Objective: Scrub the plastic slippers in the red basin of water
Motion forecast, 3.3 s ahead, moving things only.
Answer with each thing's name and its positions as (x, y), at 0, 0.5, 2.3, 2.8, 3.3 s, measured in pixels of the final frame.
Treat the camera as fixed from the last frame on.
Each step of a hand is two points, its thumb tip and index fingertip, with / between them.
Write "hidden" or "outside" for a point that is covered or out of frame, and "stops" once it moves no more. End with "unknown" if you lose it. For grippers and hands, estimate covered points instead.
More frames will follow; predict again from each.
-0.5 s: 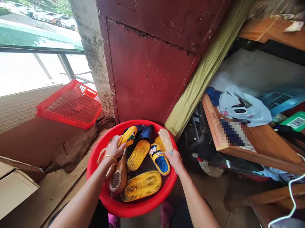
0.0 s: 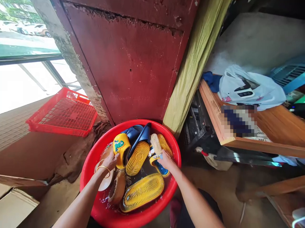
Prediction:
scrub brush with blue handle: (156, 146) (157, 149) (160, 178) (155, 175) (159, 177)
yellow slipper with teal insole: (137, 158) (137, 158) (122, 187) (126, 181) (127, 186)
left hand: (118, 154)/(119, 156) (122, 151)/(117, 144) (116, 187)/(118, 180) (119, 192)/(117, 178) (127, 177)/(126, 183)
right hand: (160, 160)/(160, 152) (163, 157)/(161, 153) (164, 197)/(164, 179) (152, 183)/(158, 166) (154, 186)/(161, 171)

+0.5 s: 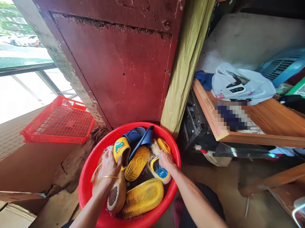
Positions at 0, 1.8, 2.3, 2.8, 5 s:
scrub brush with blue handle: (156, 150) (160, 180) (155, 177) (159, 178) (151, 167)
yellow slipper with teal insole: (137, 163) (123, 191) (126, 185) (127, 190) (132, 180)
left hand: (121, 155)/(115, 148) (116, 192)/(117, 184) (119, 197)/(117, 183) (126, 181)/(126, 188) (143, 188)/(145, 189)
right hand: (162, 158)/(160, 154) (165, 199)/(164, 180) (152, 185)/(158, 168) (155, 188)/(161, 172) (155, 188)/(153, 172)

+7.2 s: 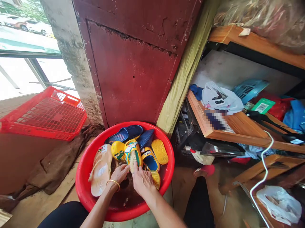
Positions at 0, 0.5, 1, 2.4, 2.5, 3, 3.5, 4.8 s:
scrub brush with blue handle: (134, 163) (140, 178) (142, 174) (137, 167) (138, 174) (137, 165) hidden (160, 172)
yellow slipper with teal insole: (133, 153) (135, 157) (133, 159) (131, 156) (132, 156) (132, 157) (132, 157) (123, 134)
left hand: (134, 164)/(130, 168) (132, 158)/(131, 162) (132, 158)/(132, 166) (130, 159)/(131, 159) (129, 159)/(130, 160) (130, 160)/(131, 163) (130, 161)/(131, 163) (122, 140)/(118, 133)
right hand: (136, 177)/(135, 163) (148, 196)/(143, 179) (150, 191)/(145, 177) (145, 192)/(137, 172) (146, 194)/(144, 171) (141, 172)/(137, 170) unknown

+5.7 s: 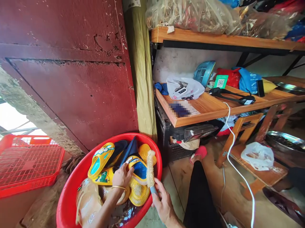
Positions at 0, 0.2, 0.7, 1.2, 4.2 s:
scrub brush with blue handle: (151, 173) (144, 175) (130, 194) (132, 184) (130, 201)
yellow slipper with blue insole: (138, 169) (129, 168) hidden hidden (112, 183)
left hand: (131, 167)/(130, 168) (121, 169)/(119, 169) unknown
right hand: (152, 192)/(152, 180) (147, 199)/(147, 182) (152, 215)/(141, 195) (149, 207)/(142, 197) (154, 216)/(146, 212)

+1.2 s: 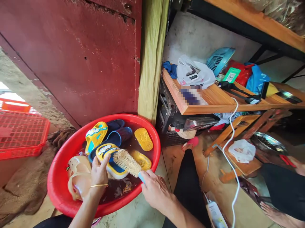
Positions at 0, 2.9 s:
scrub brush with blue handle: (130, 165) (128, 179)
right hand: (147, 185)/(140, 177) (152, 194)/(144, 190)

